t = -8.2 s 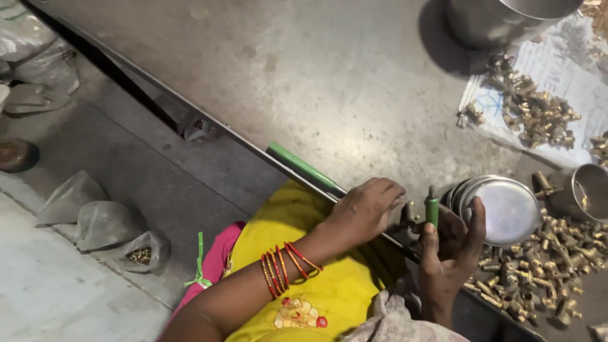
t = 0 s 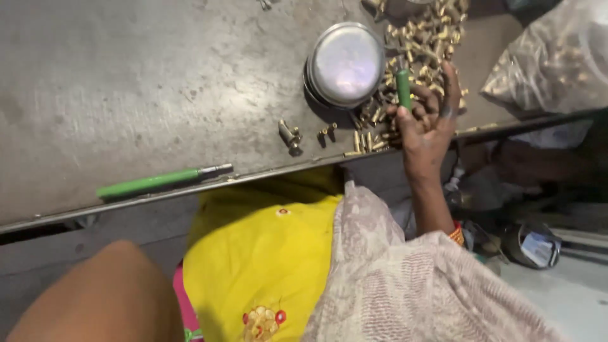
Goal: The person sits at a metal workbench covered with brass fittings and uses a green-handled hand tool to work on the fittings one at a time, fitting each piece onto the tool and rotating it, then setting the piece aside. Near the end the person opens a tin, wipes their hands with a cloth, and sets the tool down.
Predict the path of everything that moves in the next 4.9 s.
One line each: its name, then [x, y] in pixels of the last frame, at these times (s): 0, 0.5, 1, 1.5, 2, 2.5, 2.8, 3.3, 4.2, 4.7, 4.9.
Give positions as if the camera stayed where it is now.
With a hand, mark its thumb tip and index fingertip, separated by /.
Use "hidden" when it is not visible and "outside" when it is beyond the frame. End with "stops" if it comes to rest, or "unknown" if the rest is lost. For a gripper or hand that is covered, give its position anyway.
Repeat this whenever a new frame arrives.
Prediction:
green-handled hand tool with tapered tip: [404, 90] [397, 94] [434, 95] [441, 104] [440, 102] [440, 102] [439, 100] [444, 104] [447, 97] stops
round steel tin with lid: [345, 66] [345, 66] [345, 66] [367, 69] [359, 72] [362, 67] [351, 86] [314, 36] [289, 36] stops
right hand: [396, 109]/[444, 70] [395, 119]/[444, 79] [430, 113]/[475, 74] [438, 115]/[480, 80] [436, 113]/[480, 80] [437, 111]/[481, 80] [436, 111]/[480, 78] [440, 114]/[487, 82] [444, 110]/[491, 80] stops

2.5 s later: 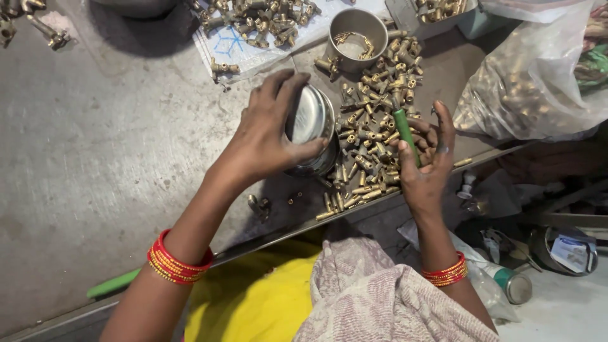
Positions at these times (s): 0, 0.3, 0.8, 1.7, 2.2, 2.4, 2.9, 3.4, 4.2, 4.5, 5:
green-handled hand tool with tapered tip: [405, 131] [403, 129] [409, 133] [410, 126] [409, 125] [412, 130] [399, 132] [319, 192] [276, 218] [271, 226] [251, 238]
round steel tin with lid: [308, 123] [307, 137] [267, 88] [245, 90] stops
brass fitting: hidden hidden hidden hidden hidden [344, 150] [328, 158] [289, 173] [243, 201] [230, 205] [155, 211]
left hand: [318, 151]/[301, 73] [322, 175]/[328, 103] [284, 123]/[286, 55] [318, 121]/[322, 92] [347, 162]/[358, 152] [341, 155]/[348, 143] [323, 161]/[330, 147] [281, 176]/[285, 160] [243, 205]/[238, 174] [227, 207]/[224, 182] [141, 217]/[133, 190]
right hand: [403, 141]/[441, 104] [403, 140]/[440, 103] [407, 142]/[447, 106] [409, 140]/[450, 104] [409, 139]/[451, 104] [410, 143]/[454, 107] [396, 147]/[439, 110] [326, 204]/[339, 155] [286, 221]/[287, 167] [272, 218]/[265, 170] [250, 239]/[249, 179]

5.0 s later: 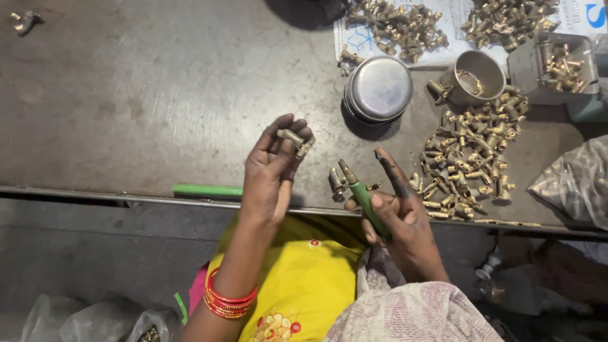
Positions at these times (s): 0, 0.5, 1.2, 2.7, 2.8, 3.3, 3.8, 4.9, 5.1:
green-handled hand tool with tapered tip: [365, 199] [355, 191] [347, 191] [342, 191] [343, 191] [344, 188] [384, 189] [402, 197] [383, 196]
brass fitting: [295, 142] [325, 162] [330, 165] [297, 157] [297, 157] [302, 156] [321, 156] [415, 147] [415, 147]
brass fitting: [337, 183] [337, 183] [337, 183] [337, 183] [337, 183] [337, 183] [337, 183] [344, 157] [342, 151]
left hand: [287, 140]/[286, 118] [319, 159]/[318, 135] [327, 161]/[333, 143] [292, 155]/[290, 128] [293, 155]/[291, 129] [297, 155]/[296, 130] [321, 154]/[314, 136] [346, 162]/[348, 153] [342, 162]/[345, 150]
right hand: [375, 197]/[382, 154] [361, 201]/[385, 154] [354, 194]/[372, 146] [348, 196]/[366, 149] [349, 196]/[368, 149] [351, 195]/[371, 150] [392, 191]/[410, 152] [403, 211]/[426, 166] [385, 209]/[405, 162]

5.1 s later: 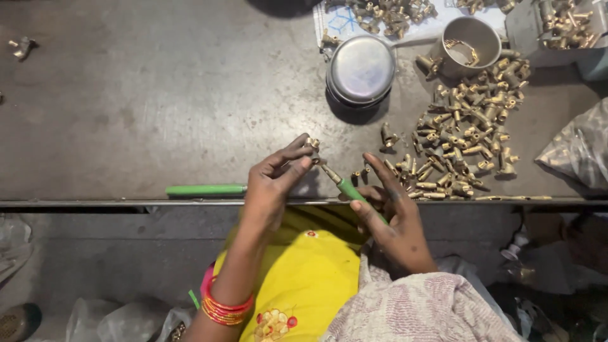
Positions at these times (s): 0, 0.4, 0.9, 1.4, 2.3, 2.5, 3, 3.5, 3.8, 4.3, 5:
green-handled hand tool with tapered tip: [351, 193] [337, 192] [321, 196] [313, 190] [315, 197] [318, 202] [309, 192] [315, 192] [314, 192] [320, 201] [309, 209]
brass fitting: [313, 150] [289, 158] [289, 183] [281, 172] [266, 184] [212, 159] [229, 172] [237, 174] [238, 173] [233, 175] [249, 199]
left hand: [308, 163]/[311, 151] [303, 180]/[294, 167] [294, 179]/[292, 158] [290, 166]/[291, 146] [280, 174]/[281, 152] [242, 165]/[232, 133] [243, 164]/[238, 137] [251, 166]/[248, 139] [251, 166]/[249, 140] [249, 166]/[246, 140] [266, 184]/[281, 166]
right hand: [354, 205]/[370, 156] [345, 197]/[350, 153] [329, 206]/[334, 154] [317, 197]/[328, 148] [323, 189]/[303, 172] [325, 191]/[312, 171] [314, 198]/[331, 140] [316, 202]/[333, 144] [317, 204]/[336, 144] [328, 192]/[320, 155] [313, 200]/[304, 164]

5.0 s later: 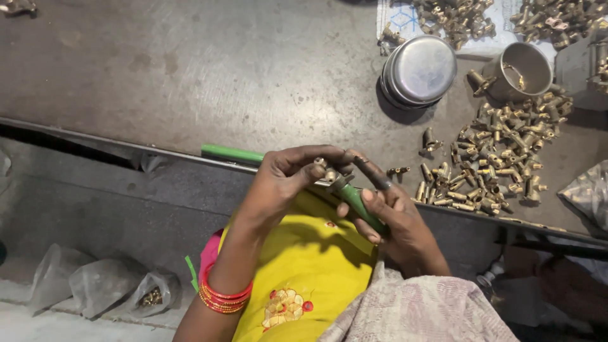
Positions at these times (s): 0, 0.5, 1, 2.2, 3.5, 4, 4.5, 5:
green-handled hand tool with tapered tip: [355, 200] [345, 193] [342, 191] [340, 170] [316, 225] [329, 180] [323, 180] [343, 176]
brass fitting: [330, 174] [326, 172] [321, 172] [311, 174] hidden [298, 167] [289, 148] [319, 146]
left hand: [324, 165]/[340, 150] [322, 164]/[331, 153] [318, 167]/[326, 155] [339, 167]/[334, 161] [329, 180]/[335, 179] [323, 155]/[315, 154] [271, 121]/[293, 118] [304, 137]/[309, 118]
right hand: [367, 193]/[355, 155] [353, 197]/[369, 152] [349, 196]/[367, 152] [345, 184]/[372, 127] [311, 166]/[311, 131] [337, 187]/[359, 130] [333, 195]/[351, 135] [351, 177]/[357, 127]

